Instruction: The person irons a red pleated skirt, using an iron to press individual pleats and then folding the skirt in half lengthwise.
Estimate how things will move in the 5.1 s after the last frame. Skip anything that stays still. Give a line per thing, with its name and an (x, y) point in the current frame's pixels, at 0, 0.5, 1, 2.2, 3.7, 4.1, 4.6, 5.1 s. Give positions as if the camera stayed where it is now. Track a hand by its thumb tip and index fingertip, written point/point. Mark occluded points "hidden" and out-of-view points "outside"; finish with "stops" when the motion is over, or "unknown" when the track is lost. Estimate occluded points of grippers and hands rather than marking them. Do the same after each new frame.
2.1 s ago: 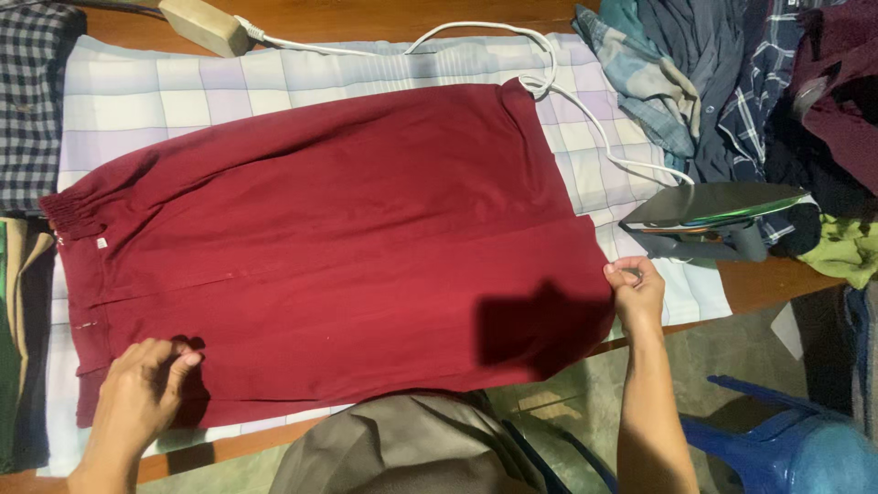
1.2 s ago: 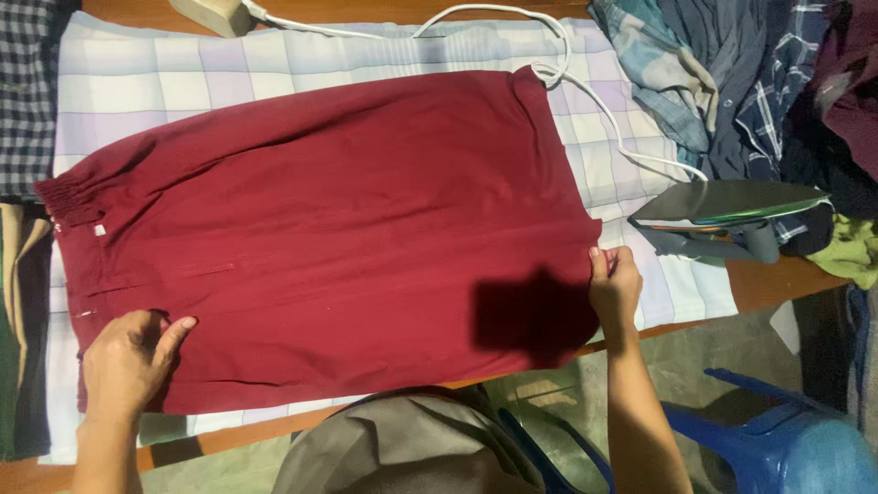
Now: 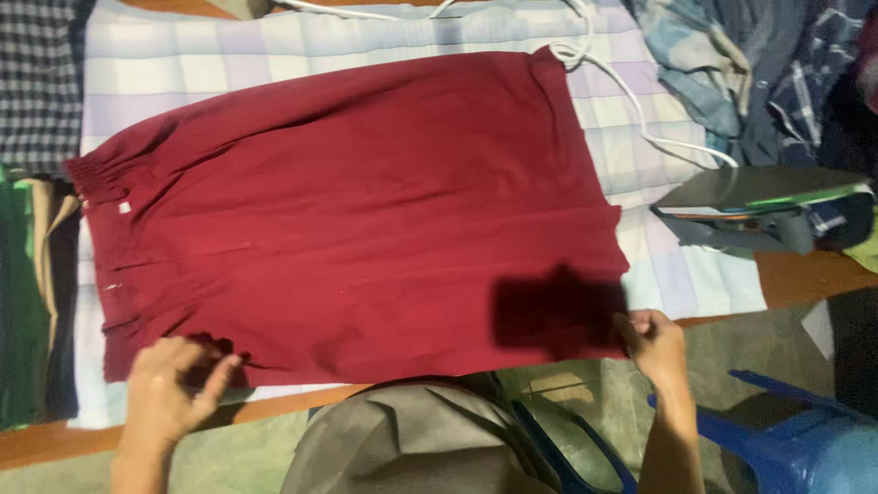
red pleated skirt: (364, 231) (362, 226) (358, 231) (357, 241) (368, 232) (358, 226) (382, 241) (386, 248)
left hand: (231, 358)/(213, 353) (214, 358)/(194, 359) (214, 339)/(185, 348) (186, 331)/(171, 339) (346, 331)/(318, 281) (347, 331)/(319, 281) (367, 331)/(337, 278) (287, 348)/(249, 299)
right hand: (620, 318)/(629, 329) (649, 301)/(651, 296) (627, 287)/(626, 286) (619, 245)/(626, 252) (623, 270)/(630, 257) (595, 239)/(595, 237) (574, 243)/(593, 226) (495, 281)/(511, 242)

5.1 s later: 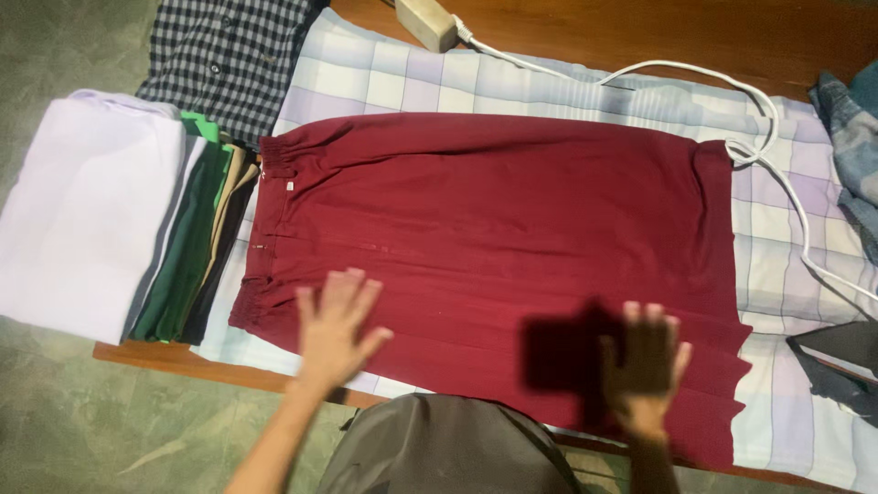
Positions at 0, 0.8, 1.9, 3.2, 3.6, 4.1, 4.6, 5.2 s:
red pleated skirt: (501, 272) (498, 262) (461, 250) (469, 253) (459, 251) (454, 255) (457, 239) (450, 245)
left hand: (389, 334)/(372, 282) (316, 298)/(297, 293) (387, 279)/(362, 230) (336, 226)/(327, 224) (323, 229)/(302, 228) (314, 225)/(290, 227) (424, 267)/(410, 229) (435, 267)/(423, 228)
right hand: (601, 337)/(631, 302) (633, 337)/(670, 307) (595, 309)/(628, 277) (750, 254)/(747, 247) (733, 254)/(724, 249) (681, 227)/(687, 240) (553, 259)/(571, 230) (673, 259)/(703, 238)

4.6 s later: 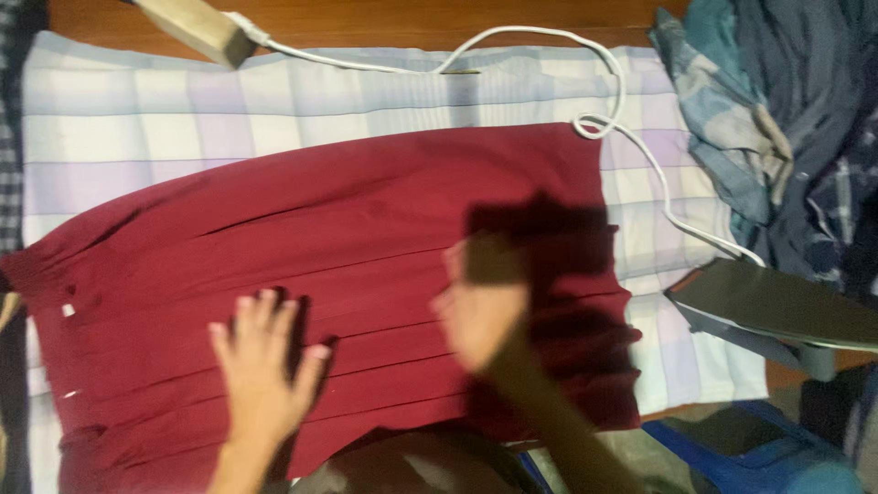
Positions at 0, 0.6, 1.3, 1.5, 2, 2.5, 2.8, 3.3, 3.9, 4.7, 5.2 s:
red pleated skirt: (336, 309) (330, 310) (355, 316) (352, 323) (358, 323) (350, 320) (344, 322) (335, 322) (345, 312) (339, 314) (327, 295)
left hand: (307, 345)/(276, 306) (320, 340)/(292, 297) (50, 252)/outside (49, 269)/(7, 265) (129, 259)/(120, 241) (136, 282)/(116, 285) (128, 276)/(94, 283) (158, 273)/(139, 263) (215, 299)/(191, 299) (334, 263)/(300, 215) (328, 256)/(292, 207)
right hand: (449, 303)/(459, 269) (562, 257)/(584, 232) (578, 133)/(585, 130) (590, 131)/(587, 130) (594, 162)/(611, 153) (597, 192)/(593, 171) (595, 183)/(595, 178) (578, 170)/(585, 159) (539, 209)/(546, 224) (361, 287)/(364, 229) (544, 213)/(581, 180)

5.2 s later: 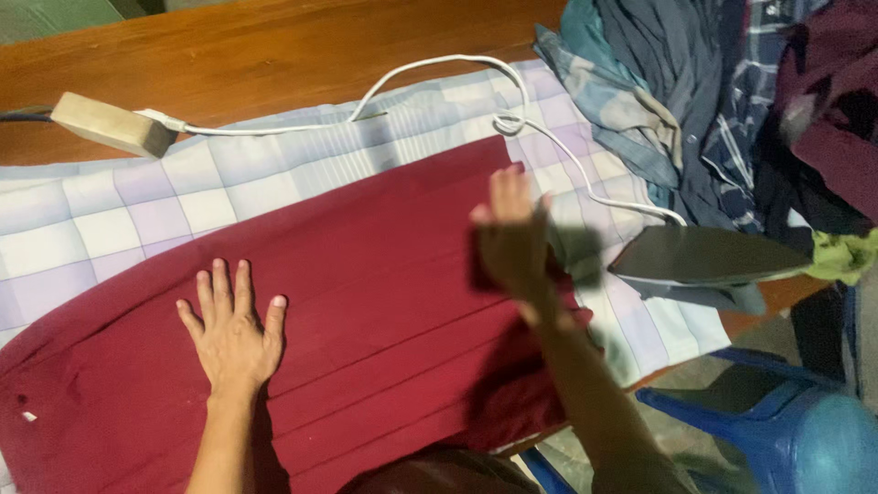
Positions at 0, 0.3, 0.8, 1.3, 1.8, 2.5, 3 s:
dark grey corded iron: (702, 265) (702, 265) (723, 245) (722, 268) (727, 251) (718, 249) (648, 397)
left hand: (282, 300)/(241, 262) (231, 345)/(190, 304) outside outside outside outside (385, 468)/(354, 460)
right hand: (476, 219)/(500, 182) (596, 322)/(624, 310) (722, 259)/(734, 247) (697, 272)/(709, 262) (708, 253)/(715, 242) (702, 251)/(713, 239) (624, 377)/(626, 340)

